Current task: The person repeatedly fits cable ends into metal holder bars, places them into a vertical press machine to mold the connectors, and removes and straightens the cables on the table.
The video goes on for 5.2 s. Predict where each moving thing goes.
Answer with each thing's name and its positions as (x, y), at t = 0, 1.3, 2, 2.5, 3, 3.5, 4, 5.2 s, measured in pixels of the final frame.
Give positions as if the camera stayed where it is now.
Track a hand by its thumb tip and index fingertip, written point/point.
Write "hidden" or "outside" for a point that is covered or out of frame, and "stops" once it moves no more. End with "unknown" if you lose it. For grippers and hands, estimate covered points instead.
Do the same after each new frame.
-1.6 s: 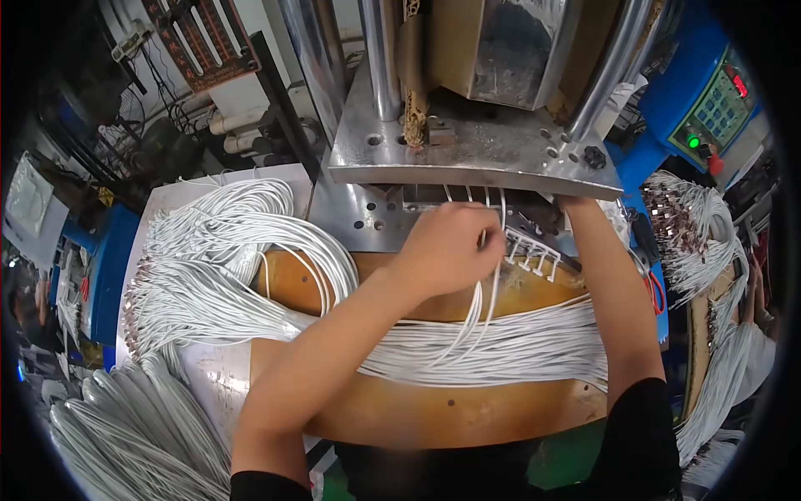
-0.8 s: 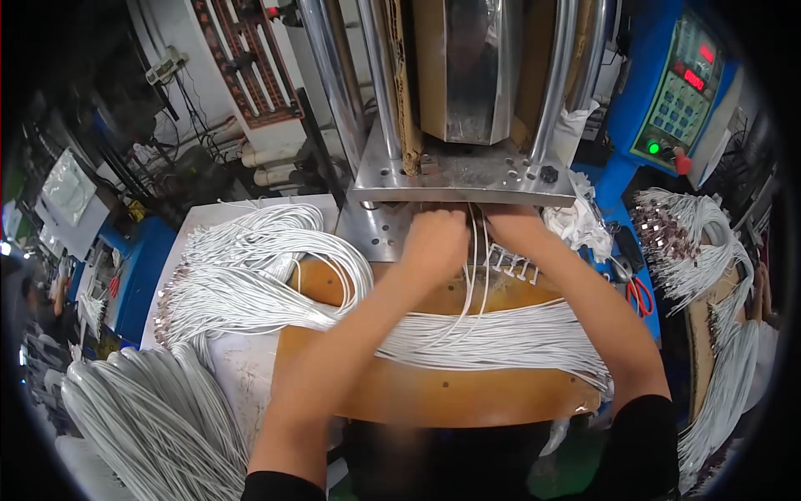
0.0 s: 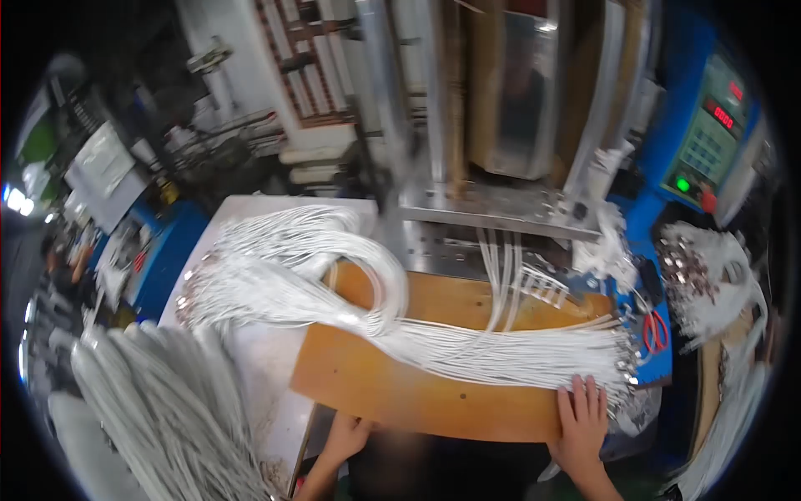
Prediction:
metal holder bar: (551, 281) (551, 281) (551, 281) (551, 281) (550, 279) (548, 291) (533, 291) (538, 304)
white plastic runner: (542, 287) (657, 382) hidden hidden hidden hidden hidden hidden
small bunch of white cables: hidden hidden (549, 324) (527, 394) (491, 389) (498, 396) (497, 401) (504, 402)
left hand: (372, 408)/(379, 413) (492, 352)/(480, 326) (502, 333)/(493, 332) (531, 427)/(527, 427) (546, 310)/(543, 326) (546, 329)/(546, 333) (549, 329)/(546, 337) (540, 322)/(538, 330)
right hand: (555, 428)/(565, 392) (677, 372)/(677, 370) (605, 336)/(607, 323) (561, 353)/(561, 334) (573, 298)/(572, 275) (567, 309)/(553, 312) (556, 312)/(547, 298) (554, 326)/(554, 318)

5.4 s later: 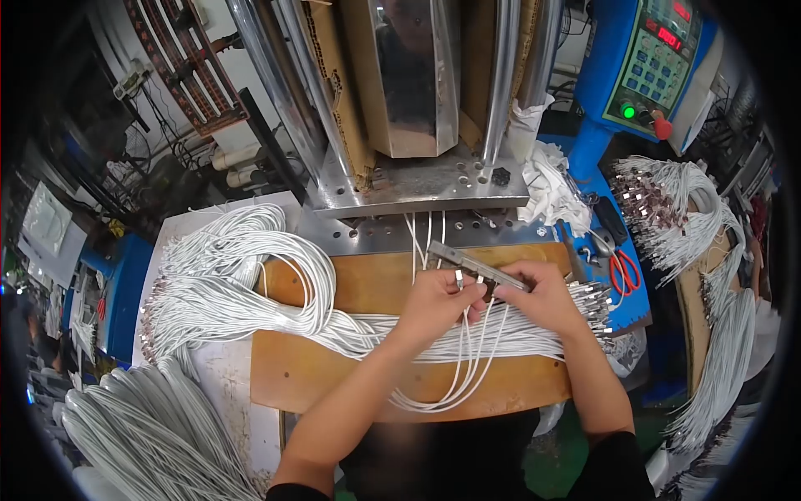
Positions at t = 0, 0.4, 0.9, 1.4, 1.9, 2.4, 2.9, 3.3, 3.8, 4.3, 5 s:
metal holder bar: (478, 267) (485, 264) (478, 270) (501, 285) (504, 286) (504, 286) (504, 286) (502, 264) hidden hidden hidden
metal holder bar: hidden hidden hidden hidden hidden (417, 225) (465, 234) stops
white plastic runner: hidden hidden hidden hidden hidden (450, 230) (478, 244) stops
small bunch of white cables: (422, 250) (422, 250) (422, 250) (422, 250) (417, 250) (415, 332) hidden hidden hidden hidden hidden
small bunch of white cables: (466, 376) (471, 375) (467, 377) (475, 383) (479, 373) (479, 373) (479, 373) (477, 364) (450, 285) (448, 273) (447, 272)
left hand: (482, 284)/(481, 293) (471, 283)/(470, 294) (471, 283)/(467, 298) (422, 258)/(415, 239) (441, 233)/(448, 226) (453, 327)/(456, 341) (363, 289)/(350, 280) (485, 293)/(473, 262) (444, 228)/(438, 232) (421, 208)/(413, 184) (385, 462)/(402, 447)
right hand: (498, 290)/(496, 277) (503, 286)/(501, 275) (498, 297)/(497, 282) (510, 264)/(516, 259) (466, 164)/(467, 148) (473, 224)/(487, 227) (504, 247)/(516, 238) (524, 277)/(528, 268) (483, 153)/(483, 148) (438, 194)/(433, 183) (509, 383)/(506, 336)

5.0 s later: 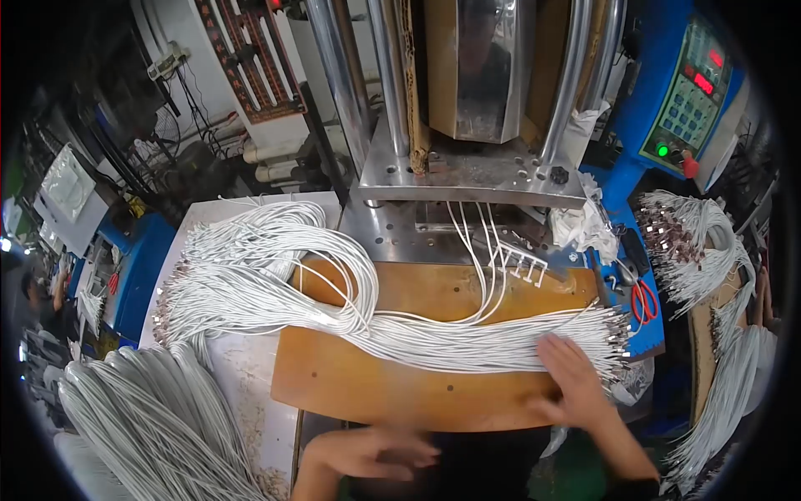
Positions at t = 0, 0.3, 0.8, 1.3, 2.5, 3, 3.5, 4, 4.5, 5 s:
metal holder bar: (531, 254) (531, 254) (531, 254) (531, 254) (531, 254) (531, 254) (529, 255) (530, 265) (525, 266) (521, 272)
small bunch of white cables: hidden hidden hidden hidden (542, 324) (499, 412) (477, 383) (485, 388) stops
left hand: (413, 468)/(430, 454) (368, 408)/(380, 414) (369, 403)/(382, 407) (550, 398)/(550, 366) (470, 336)/(459, 338) (543, 399)/(540, 402) (531, 291)/(532, 309) (533, 315)/(534, 322) (537, 320)/(538, 319) (532, 308)/(529, 319)
right hand: (537, 397)/(540, 352) (554, 409)/(554, 371) (549, 415)/(554, 372) (519, 283)/(528, 249) (591, 329)/(585, 312) (552, 336)/(541, 320) (559, 279)/(552, 259) (551, 289)/(537, 283) stops

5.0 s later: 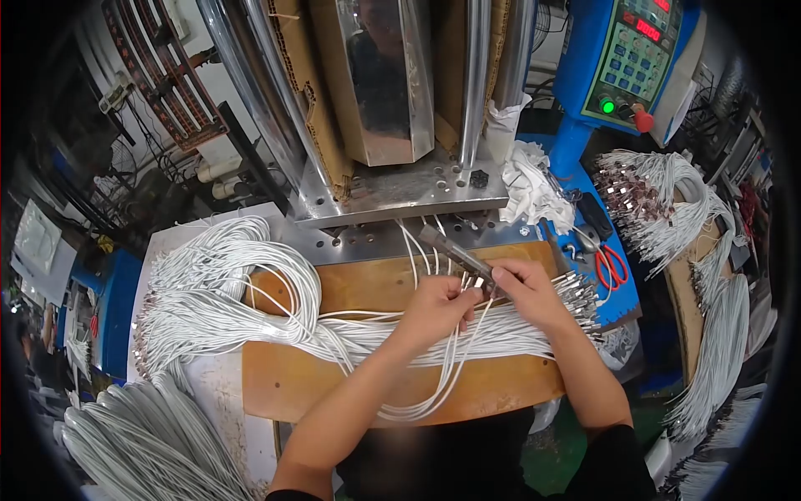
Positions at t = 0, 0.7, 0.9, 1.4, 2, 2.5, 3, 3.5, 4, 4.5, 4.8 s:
metal holder bar: (463, 257) (466, 267) (466, 268) (466, 270) (477, 266) (508, 290) (508, 290) (508, 290) (488, 272) hidden hidden
small bunch of white cables: (425, 261) (425, 261) (425, 261) (425, 261) (425, 261) (415, 259) (378, 276) (223, 277) hidden hidden hidden
small bunch of white cables: (447, 380) (447, 381) (448, 382) (447, 383) (456, 380) (468, 376) (468, 376) (468, 376) (463, 374) (438, 289) (435, 283)
left hand: (478, 293)/(477, 305) (467, 291)/(467, 305) (468, 291)/(467, 307) (458, 287)/(454, 311) (459, 284)/(460, 295) (438, 227)/(446, 228) (424, 242)/(439, 251) (203, 262)/(224, 283) (433, 279)/(426, 261) (436, 228)/(429, 233) (417, 225)/(413, 226)
right hand: (493, 274)/(481, 267) (486, 293)/(482, 278) (487, 295)/(484, 280) (486, 299)/(483, 282) (496, 289)/(495, 280) (445, 177)/(447, 163) (450, 188)/(454, 174) (487, 244)/(504, 241) (527, 299)/(536, 290) (461, 166)/(461, 155) (460, 167)/(459, 156)

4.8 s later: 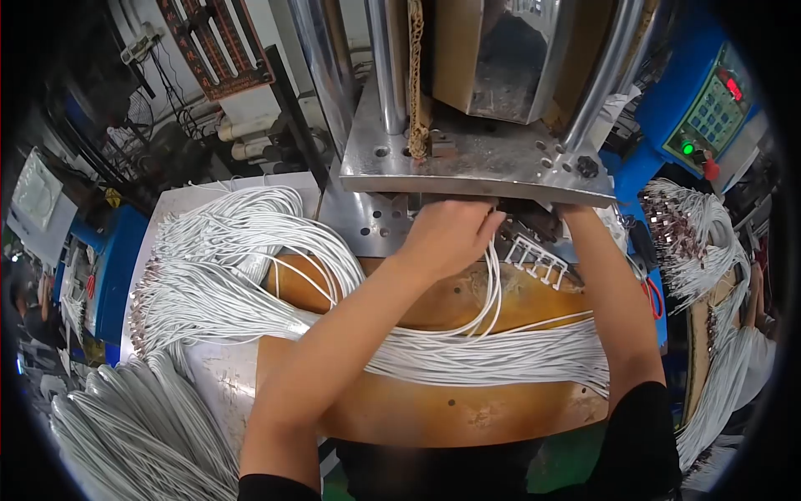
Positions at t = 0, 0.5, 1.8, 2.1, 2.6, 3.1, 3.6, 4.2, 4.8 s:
metal holder bar: (538, 244) (538, 244) (538, 244) (538, 244) (538, 244) (538, 244) (538, 244) (538, 244) (545, 267)
white plastic runner: (536, 261) (536, 261) (536, 261) (536, 261) (655, 332) hidden hidden hidden hidden
small bunch of white cables: hidden hidden hidden hidden hidden hidden (491, 341) (492, 411) (487, 400)
left hand: (492, 231)/(484, 230) (471, 202)/(466, 179) (361, 417)/(369, 418) (444, 497)/(454, 475) (483, 382)/(470, 341) (460, 352)/(456, 351) (438, 360)/(445, 356) (572, 336)/(562, 357) (549, 322)/(546, 325)
right hand: (527, 170)/(526, 157) (482, 193)/(477, 175) (550, 423)/(567, 382) (545, 400)/(567, 339) (682, 328)/(679, 322) (535, 358)/(537, 342) (562, 362)/(561, 349) (575, 339)/(566, 318) (564, 284)/(552, 285)

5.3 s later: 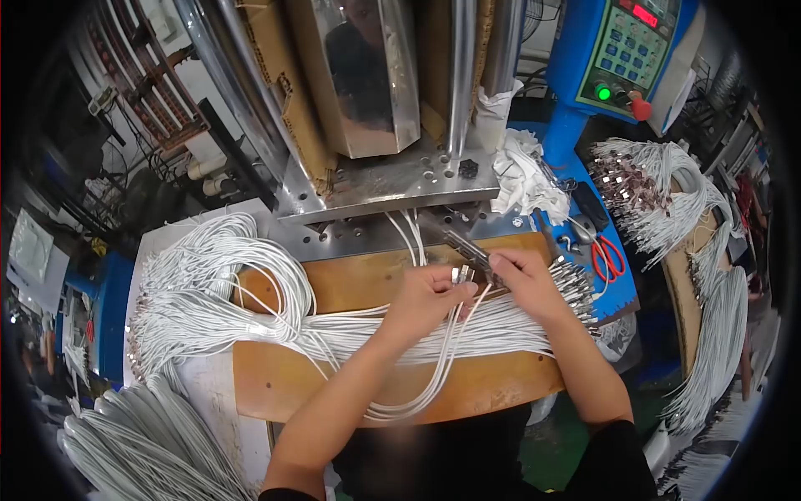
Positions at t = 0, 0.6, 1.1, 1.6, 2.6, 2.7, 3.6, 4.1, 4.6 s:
metal holder bar: (466, 248) (463, 251) (460, 259) (463, 265) (481, 276) stops
metal holder bar: hidden hidden hidden hidden hidden hidden hidden (419, 223) (452, 228)
white plastic runner: hidden hidden hidden hidden hidden hidden hidden (454, 225) (463, 243)
small bunch of white cables: (414, 244) (414, 244) (414, 244) (414, 244) (414, 270) (416, 275) (409, 261) (367, 351) hidden
left hand: (473, 286)/(468, 295) (457, 275)/(460, 287) (459, 275)/(461, 290) (446, 280)/(450, 291) (418, 240)/(423, 246) (418, 243)/(420, 250) (401, 207)/(415, 205) (368, 371)/(357, 378) (340, 282)/(336, 270)
right hand: (490, 262)/(477, 259) (484, 277)/(481, 270) (480, 285)/(479, 271) (482, 286)/(480, 274) (464, 214)/(466, 199) (450, 179)/(449, 161) (437, 162)/(443, 148) (458, 221)/(474, 221) (514, 276)/(518, 262)

